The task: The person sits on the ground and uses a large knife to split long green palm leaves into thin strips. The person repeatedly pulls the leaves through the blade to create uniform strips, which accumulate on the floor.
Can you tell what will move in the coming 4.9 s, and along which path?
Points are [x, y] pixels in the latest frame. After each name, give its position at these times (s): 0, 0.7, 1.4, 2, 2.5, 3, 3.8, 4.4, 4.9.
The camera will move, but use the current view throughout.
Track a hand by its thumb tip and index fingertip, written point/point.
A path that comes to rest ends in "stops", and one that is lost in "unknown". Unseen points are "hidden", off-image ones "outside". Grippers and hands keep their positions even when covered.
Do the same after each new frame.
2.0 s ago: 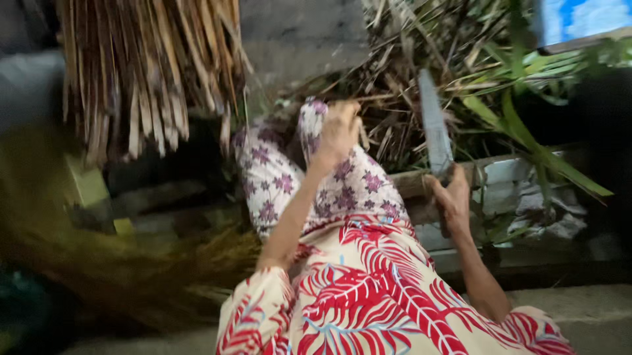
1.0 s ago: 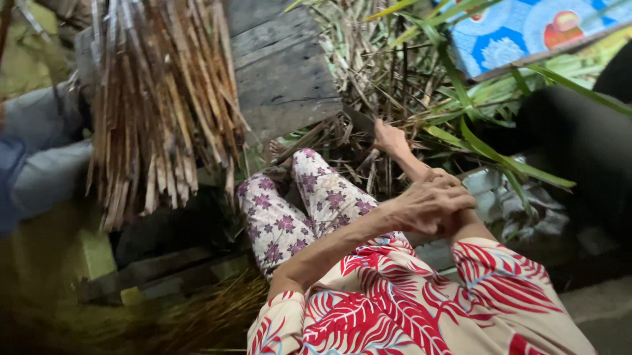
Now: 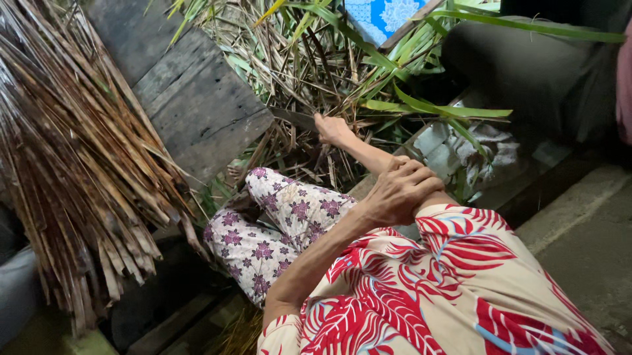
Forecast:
large knife: [300, 119] [300, 120] [323, 130] [348, 139] [302, 128] [289, 106] [217, 161] [225, 183] [304, 119]
green palm leaf with yellow midrib: hidden hidden hidden outside [294, 26] [318, 117] [270, 156] [180, 148] [141, 146]
long green palm leaf: hidden hidden hidden outside [294, 26] [318, 117] [270, 156] [180, 148] [142, 145]
left hand: [432, 206]/[438, 187] [430, 200]/[431, 190] [389, 161]/[392, 150] [276, 32]/[265, 8] [234, 73]/[237, 71] [247, 238]/[252, 240] [206, 198]/[213, 174] [111, 87]/[123, 105] [158, 147]/[124, 155]
right hand: [320, 134]/[320, 123] [324, 133]/[322, 121] [348, 153]/[346, 127] [365, 175]/[372, 152] [332, 162]/[333, 142] [328, 133]/[319, 138] [277, 194]/[272, 175] [286, 186]/[280, 176] [338, 152]/[339, 143]

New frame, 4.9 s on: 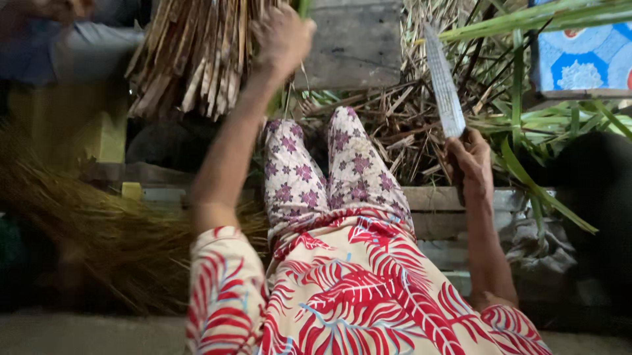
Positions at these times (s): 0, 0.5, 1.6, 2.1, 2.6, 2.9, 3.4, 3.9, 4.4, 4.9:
large knife: [445, 91] [397, 125] [379, 140] [391, 145] [382, 141] [368, 136] [363, 132] [348, 124] [379, 115] [337, 118]
green palm leaf with yellow midrib: [301, 12] [343, 84] [340, 117] [342, 120] [339, 115] [321, 114] [304, 112] [301, 101] [309, 101] [393, 104]
long green palm leaf: [303, 12] [343, 84] [341, 116] [343, 119] [345, 115] [327, 115] [311, 112] [313, 113] stops
left hand: [313, 23]/[283, 8] [339, 104]/[328, 97] [341, 141]/[337, 124] [327, 149]/[337, 134] [325, 131]/[327, 118] [311, 138]/[312, 126] [299, 125]/[289, 104] [296, 115]/[294, 107] [286, 104]/[294, 100] [352, 144]/[353, 125]
right hand: [449, 138]/[451, 133] [406, 163]/[409, 157] [394, 178]/[397, 171] [403, 183]/[406, 174] [396, 179]/[400, 170] [385, 173]/[389, 165] [378, 167]/[382, 156] [363, 155]/[370, 143] [375, 152]/[379, 130] [355, 156]/[361, 124]

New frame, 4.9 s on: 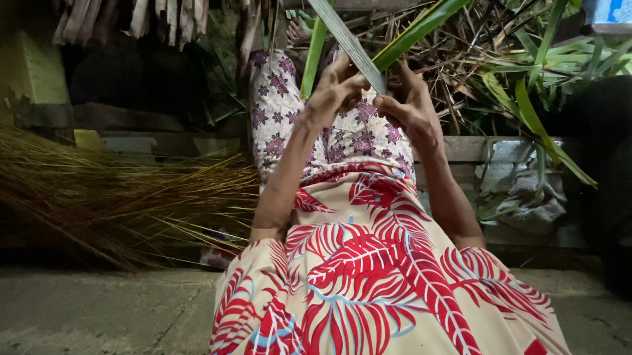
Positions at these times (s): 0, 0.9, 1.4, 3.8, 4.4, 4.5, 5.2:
large knife: [354, 47] [362, 51] [374, 49] hidden [356, 31] [347, 29] [344, 30]
green palm leaf with yellow midrib: [420, 28] [412, 30] [410, 26] [360, 23] [380, 27] [373, 22] [360, 21]
left hand: [363, 81]/[365, 56] [375, 69]/[386, 79] [375, 68]/[380, 83] [343, 86]/[349, 64] [340, 78]/[345, 76] [341, 68]/[348, 67] [330, 79]/[341, 81]
right hand: [377, 100]/[380, 56] [381, 105]/[370, 62] [392, 108]/[377, 62] [459, 3]/outside [368, 70]/[359, 42] [360, 75]/[358, 40] [353, 67]/[349, 37]

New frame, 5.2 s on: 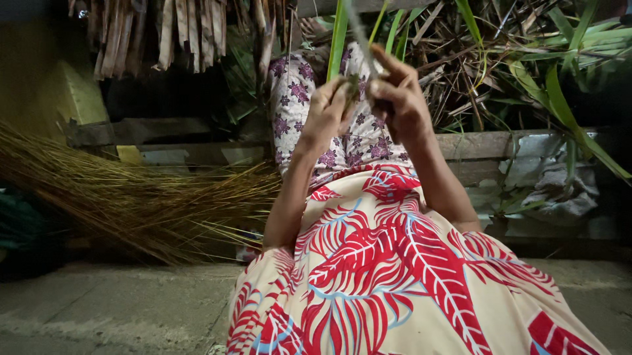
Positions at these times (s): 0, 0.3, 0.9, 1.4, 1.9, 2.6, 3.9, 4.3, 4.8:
large knife: [361, 41] [394, 37] [382, 38] [377, 36] [414, 27] [343, 52] [340, 55] [368, 51] [380, 43]
green palm leaf with yellow midrib: [378, 24] [365, 71] [372, 47] [384, 34] [366, 82] [374, 27] [385, 40] [373, 46] [367, 65]
left hand: [348, 88]/[360, 89] [332, 126]/[342, 125] [347, 102]/[349, 108] [360, 78]/[363, 76] [324, 145]/[325, 149] [341, 90]/[341, 85] [352, 95]/[359, 90] [347, 109]/[348, 108] [344, 106]/[346, 98]
right hand: [373, 83]/[368, 45] [389, 57]/[389, 17] [383, 62]/[382, 24] [379, 74]/[388, 36] [406, 47]/[407, 9] [362, 102]/[356, 54] [359, 108]/[361, 74] [376, 87]/[375, 51] [388, 72]/[390, 37]

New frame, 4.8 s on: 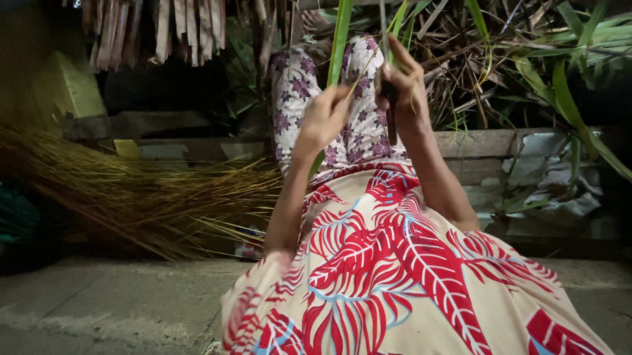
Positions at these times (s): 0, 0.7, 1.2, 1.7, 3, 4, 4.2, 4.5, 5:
large knife: [384, 39] [410, 28] [413, 31] [434, 21] [383, 43] [364, 38] [408, 16] [403, 32] [361, 43]
green palm leaf with yellow midrib: [370, 61] [361, 90] [373, 83] [348, 105] [310, 86] [389, 38] [371, 64] [369, 45] [382, 36]
left hand: [346, 103]/[348, 95] [323, 142]/[326, 147] [351, 114]/[355, 117] [300, 163]/[306, 167] [255, 118]/[252, 110] [355, 81]/[355, 78] [340, 94]/[342, 98] [342, 81]/[343, 85] [350, 87]/[355, 89]
right hand: [392, 70]/[394, 33] [405, 46]/[406, 14] [411, 55]/[406, 19] [434, 27]/outside [380, 67]/[372, 35] [374, 92]/[368, 61] [409, 52]/[407, 51] [403, 85]/[403, 41] [375, 97]/[365, 60]

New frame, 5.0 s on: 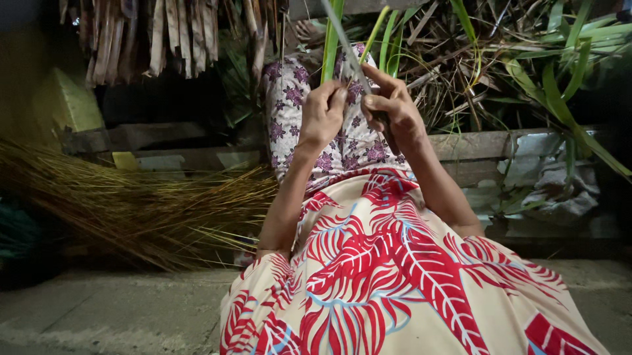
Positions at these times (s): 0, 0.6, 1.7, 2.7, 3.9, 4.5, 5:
large knife: [349, 49] [409, 39] [355, 57] [355, 60] [330, 66] [329, 65] [335, 62]
green palm leaf with yellow midrib: [370, 41] [314, 107] hidden hidden hidden hidden hidden
long green palm leaf: [332, 41] [332, 41] [332, 41] [352, 48] [345, 44] [336, 44] [330, 40]
left hand: [341, 93]/[346, 94] [289, 137]/[294, 134] [319, 76]/[325, 77] [356, 81]/[356, 84] [344, 95]/[353, 93] [345, 87]/[351, 93] [340, 85]/[337, 98]
right hand: [364, 100]/[353, 65] [404, 62]/[410, 30] [365, 101]/[366, 72] [364, 102]/[362, 77] [349, 109]/[337, 83] [349, 106]/[334, 86] [361, 109]/[348, 80]

